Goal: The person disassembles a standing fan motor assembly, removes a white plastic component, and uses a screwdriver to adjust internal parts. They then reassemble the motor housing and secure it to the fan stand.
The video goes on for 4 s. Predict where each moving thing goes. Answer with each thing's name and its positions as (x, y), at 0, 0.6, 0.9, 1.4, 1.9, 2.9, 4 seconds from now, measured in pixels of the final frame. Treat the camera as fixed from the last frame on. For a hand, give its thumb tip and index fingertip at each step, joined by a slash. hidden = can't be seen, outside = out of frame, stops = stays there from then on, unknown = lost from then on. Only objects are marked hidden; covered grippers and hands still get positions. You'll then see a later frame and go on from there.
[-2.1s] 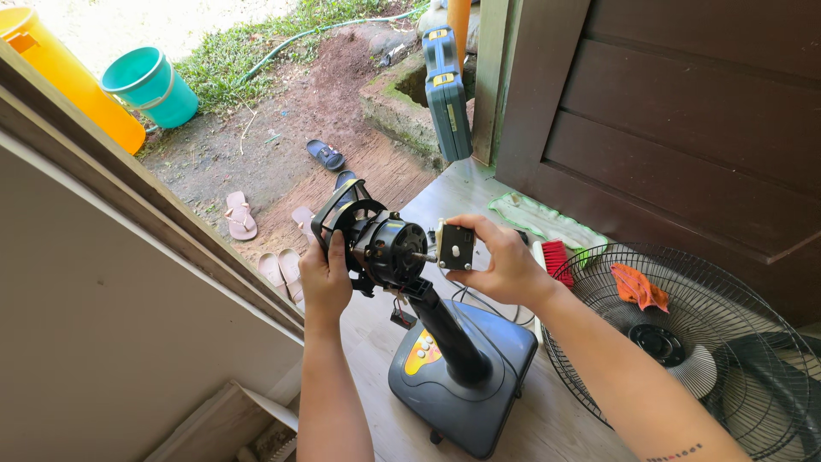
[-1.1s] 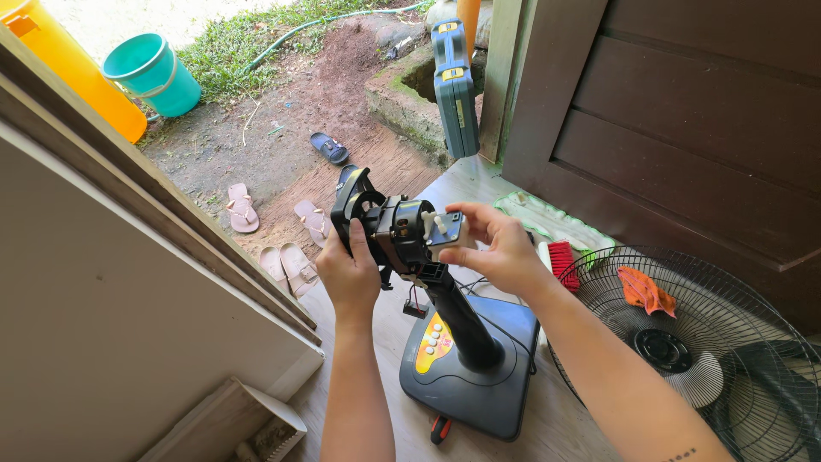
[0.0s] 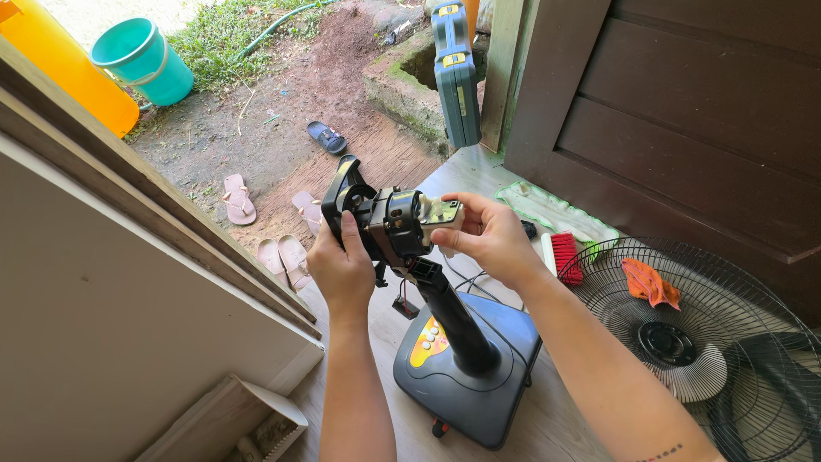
black standing fan with exposed motor: (444, 305) (437, 312) (432, 314) (429, 314) (424, 307) (419, 317) (407, 358)
white plastic gearbox with metal plate: (441, 218) (432, 231) (426, 239) (420, 238) (421, 233) (417, 244) (359, 257)
left hand: (345, 215)/(350, 218) (336, 215)/(343, 224) (330, 218)/(339, 228) (324, 221)/(323, 218) (323, 214)/(319, 211) (322, 215)/(317, 205) (367, 285)/(318, 221)
right hand: (437, 236)/(440, 202) (432, 266)/(431, 208) (426, 275)/(423, 214) (419, 276)/(415, 213) (424, 267)/(418, 206) (406, 271)/(416, 216) (349, 291)/(375, 232)

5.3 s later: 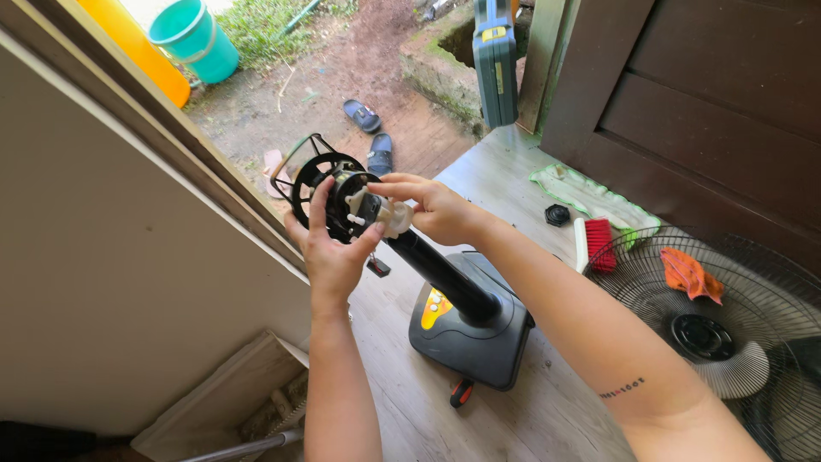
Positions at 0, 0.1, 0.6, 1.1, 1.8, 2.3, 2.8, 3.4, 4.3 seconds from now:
black standing fan with exposed motor: (434, 267) (437, 271) (436, 264) (437, 256) (438, 250) (442, 233) (446, 233) (432, 270) (434, 284)
white plastic gearbox with metal plate: (377, 212) (386, 214) (369, 210) (371, 213) (365, 217) (381, 224) (396, 216) (387, 220) (383, 239)
left hand: (379, 226)/(325, 179) (382, 227)/(328, 180) (365, 228)/(320, 180) (366, 231)/(322, 181) (362, 231)/(315, 183) (380, 246)/(329, 187) (395, 239)/(347, 181) (389, 237)/(344, 177) (382, 249)/(341, 184)
right hand: (398, 215)/(366, 187) (414, 221)/(375, 190) (563, 316)/(562, 313) (545, 362)/(544, 365) (551, 275)/(546, 276) (512, 232)/(506, 223) (514, 234)/(511, 234) (384, 199)/(377, 191) (364, 219)/(356, 214)

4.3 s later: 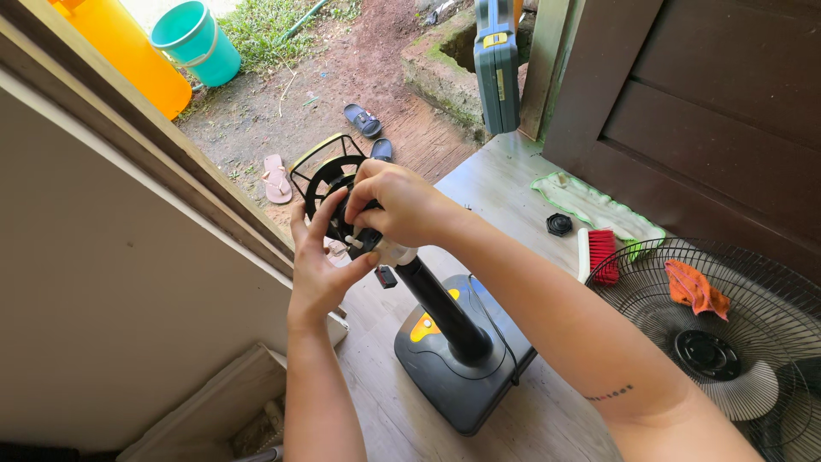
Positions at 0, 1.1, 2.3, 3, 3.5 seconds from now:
black standing fan with exposed motor: (432, 295) (424, 290) (436, 277) (428, 276) (428, 273)
white plastic gearbox with metal plate: (381, 246) (388, 224) (392, 214) (385, 210) (377, 207)
long screwdriver with red and black handle: (448, 412) (448, 412) (549, 404) (593, 191) (566, 209)
left hand: (380, 257)/(340, 189) (388, 237)/(343, 179) (390, 230)/(343, 173) (390, 223)/(332, 176) (384, 217)/(324, 176)
right hand: (363, 226)/(355, 220) (423, 220)/(420, 211) (560, 431)/(549, 425) (630, 211)/(704, 178) (598, 226)/(657, 192)

